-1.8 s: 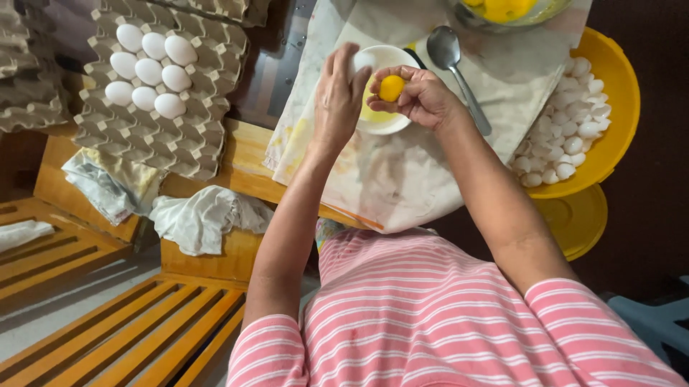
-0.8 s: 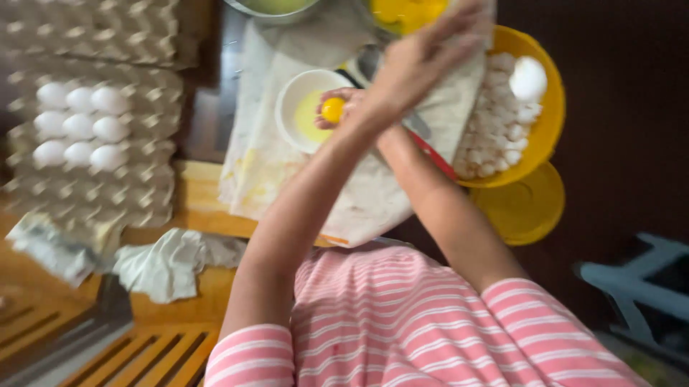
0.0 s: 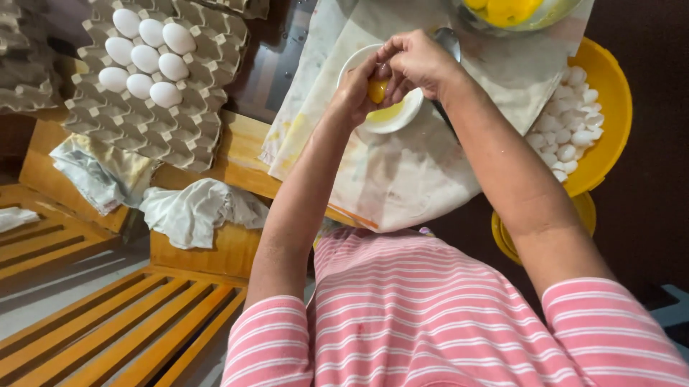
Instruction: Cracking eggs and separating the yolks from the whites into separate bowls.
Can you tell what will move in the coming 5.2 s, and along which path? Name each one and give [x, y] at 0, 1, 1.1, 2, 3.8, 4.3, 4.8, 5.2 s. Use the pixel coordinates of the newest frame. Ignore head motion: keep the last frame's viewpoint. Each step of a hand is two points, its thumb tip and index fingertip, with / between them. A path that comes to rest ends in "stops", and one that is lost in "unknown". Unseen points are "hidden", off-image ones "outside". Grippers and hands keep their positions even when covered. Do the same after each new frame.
metal spoon: [451, 53] [451, 53] [451, 53] [451, 53] [451, 53] [451, 53] [456, 77] [435, 46]
egg yolk: [378, 89] [390, 83] [392, 85] [371, 78] [437, 33] hidden hidden hidden
white egg: hidden hidden hidden hidden outside outside outside [361, 44]
left hand: [379, 54]/[390, 66] [365, 53]/[375, 57] [358, 52]/[366, 54] [371, 54]/[384, 59] outside outside outside [347, 35]/[347, 48]
right hand: [395, 74]/[376, 63] [390, 52]/[374, 64] [392, 57]/[376, 71] [389, 26]/[383, 37] [448, 3]/[422, 19] outside [455, 89]/[463, 84] [444, 72]/[443, 55]

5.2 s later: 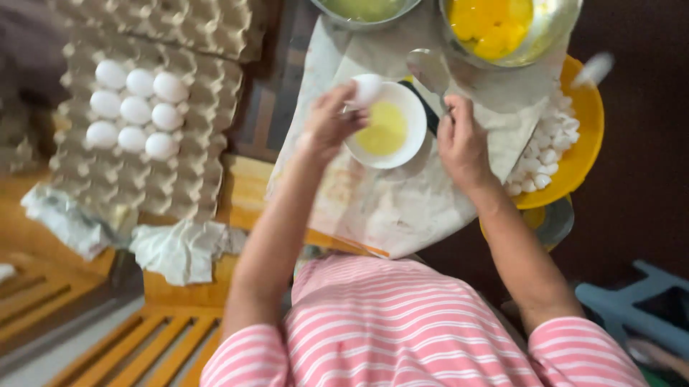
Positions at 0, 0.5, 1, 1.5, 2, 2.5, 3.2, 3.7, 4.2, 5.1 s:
metal spoon: [444, 99] [429, 139] [471, 110] [475, 136] stops
white egg: [365, 90] [395, 115] [399, 125] [402, 135] [395, 137] [394, 134] [385, 128] [383, 125] [389, 127] hidden
white eggshell piece: hidden hidden hidden hidden hidden hidden [435, 98] [584, 101] hidden hidden
egg yolk: hidden hidden hidden hidden hidden hidden [387, 128] [384, 125] [396, 127] [406, 123]
left hand: [352, 84]/[351, 93] [388, 107]/[393, 116] [396, 121]/[396, 118] [404, 134]/[403, 124] [395, 136]/[403, 126] [396, 134]/[404, 130] [378, 130]/[383, 113] [375, 129]/[381, 111] [390, 128]/[393, 110] [365, 133]/[360, 107]
right hand: [449, 116]/[447, 101] [437, 153]/[431, 139] [467, 112]/[467, 101] [404, 145]/[405, 129] [399, 137]/[391, 129] [394, 132]/[393, 129] [427, 113]/[427, 87] [577, 107]/[595, 81] [400, 137]/[388, 119] [414, 137]/[394, 117]

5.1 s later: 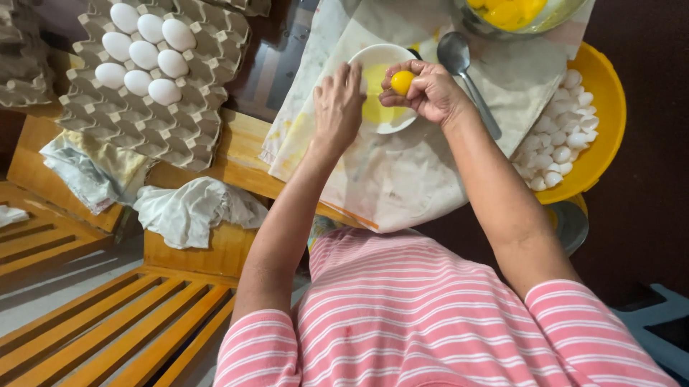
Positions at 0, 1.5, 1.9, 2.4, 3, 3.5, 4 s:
egg yolk: [402, 82] [383, 84] [377, 81] [397, 75] [380, 82] [363, 84] [399, 87]
left hand: [360, 91]/[356, 61] [384, 62]/[395, 68] [377, 64]/[388, 68] [363, 56]/[375, 52] [384, 52]/[395, 65] [366, 58]/[378, 71] [390, 62]/[404, 67]
right hand: [409, 97]/[390, 74] [406, 61]/[377, 51] [422, 44]/[397, 29] [403, 88]/[383, 67] [385, 30]/[379, 58] outside/[409, 26] [402, 54]/[380, 60]

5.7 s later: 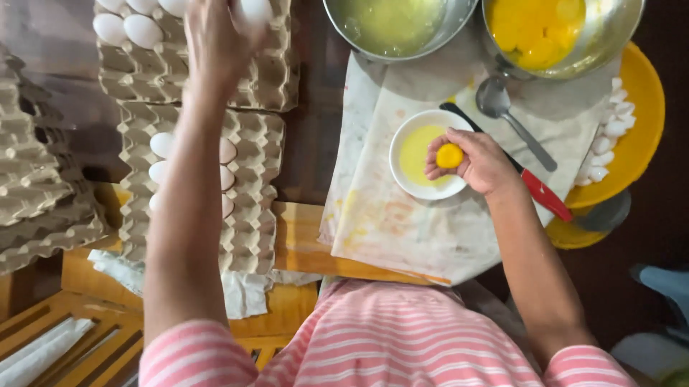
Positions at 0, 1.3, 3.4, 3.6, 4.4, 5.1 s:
small white bowl: [432, 155] [432, 155] [468, 20] [443, 124] [438, 164] [438, 164]
metal spoon: [511, 120] [511, 120] [511, 120] [511, 120] [511, 120] [506, 149]
white egg: hidden [420, 165] [405, 145] [407, 146] [427, 142] [432, 136]

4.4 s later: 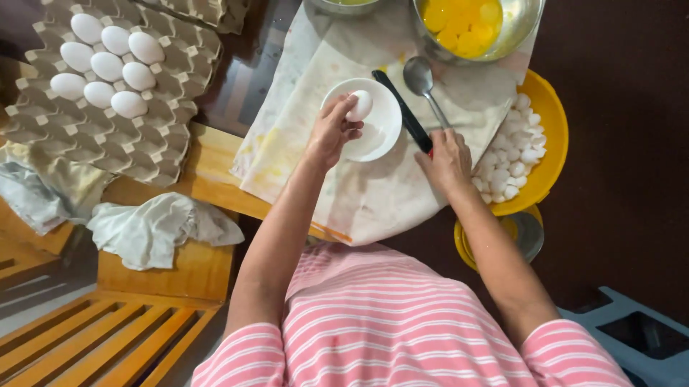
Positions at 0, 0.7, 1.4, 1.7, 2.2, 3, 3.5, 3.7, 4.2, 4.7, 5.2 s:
metal spoon: [431, 101] [411, 102] [422, 97] stops
white egg: [358, 105] [365, 104] [373, 111] [371, 122] [368, 121] [365, 110] [353, 107] [356, 109] [369, 110] [362, 107] [349, 94]
white eggshell piece: hidden hidden hidden hidden hidden [382, 89] [425, 100] [558, 84] hidden hidden hidden
left hand: [355, 97]/[354, 98] [357, 95]/[363, 98] [376, 108]/[373, 104] [372, 116]/[370, 111] [368, 113]/[370, 109] [354, 111]/[365, 97] [345, 110]/[353, 97] [348, 110]/[355, 97] [366, 110]/[374, 97] [366, 111]/[367, 93] [353, 100]/[351, 77]
right hand: [420, 154]/[432, 141] [419, 126]/[422, 124] [400, 109]/[402, 90] [372, 126]/[367, 106] [370, 123]/[361, 107] [376, 90]/[377, 79] [423, 102]/[428, 89] [540, 91]/[553, 74] [377, 120]/[371, 108] [373, 127]/[366, 109] [379, 124]/[365, 102]

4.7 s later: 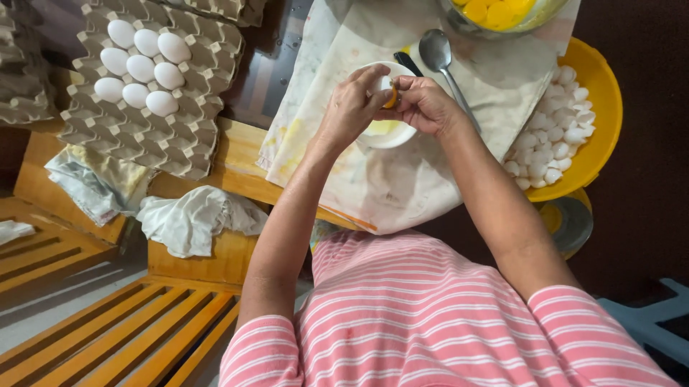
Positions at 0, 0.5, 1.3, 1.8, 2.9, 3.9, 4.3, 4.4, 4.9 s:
white egg: [383, 88] [369, 74] [524, 70] hidden hidden hidden hidden hidden hidden
egg yolk: [391, 98] [397, 94] [395, 99] [395, 101] [382, 101] [380, 98] [363, 101] [364, 103] [394, 109]
left hand: [387, 92]/[388, 73] [373, 81]/[371, 57] [519, 85]/[520, 56] [365, 75]/[377, 72] [389, 79]/[393, 85] [388, 75]/[398, 77] [367, 79]/[379, 87] [367, 80]/[378, 88] [385, 80]/[394, 82]
right hand: [396, 109]/[389, 90] [403, 105]/[387, 82] [400, 108]/[390, 87] [400, 111]/[384, 92] [395, 113]/[376, 89] [405, 45]/[386, 61] [385, 51]/[389, 97] [396, 37]/[394, 82] [402, 70]/[381, 93]

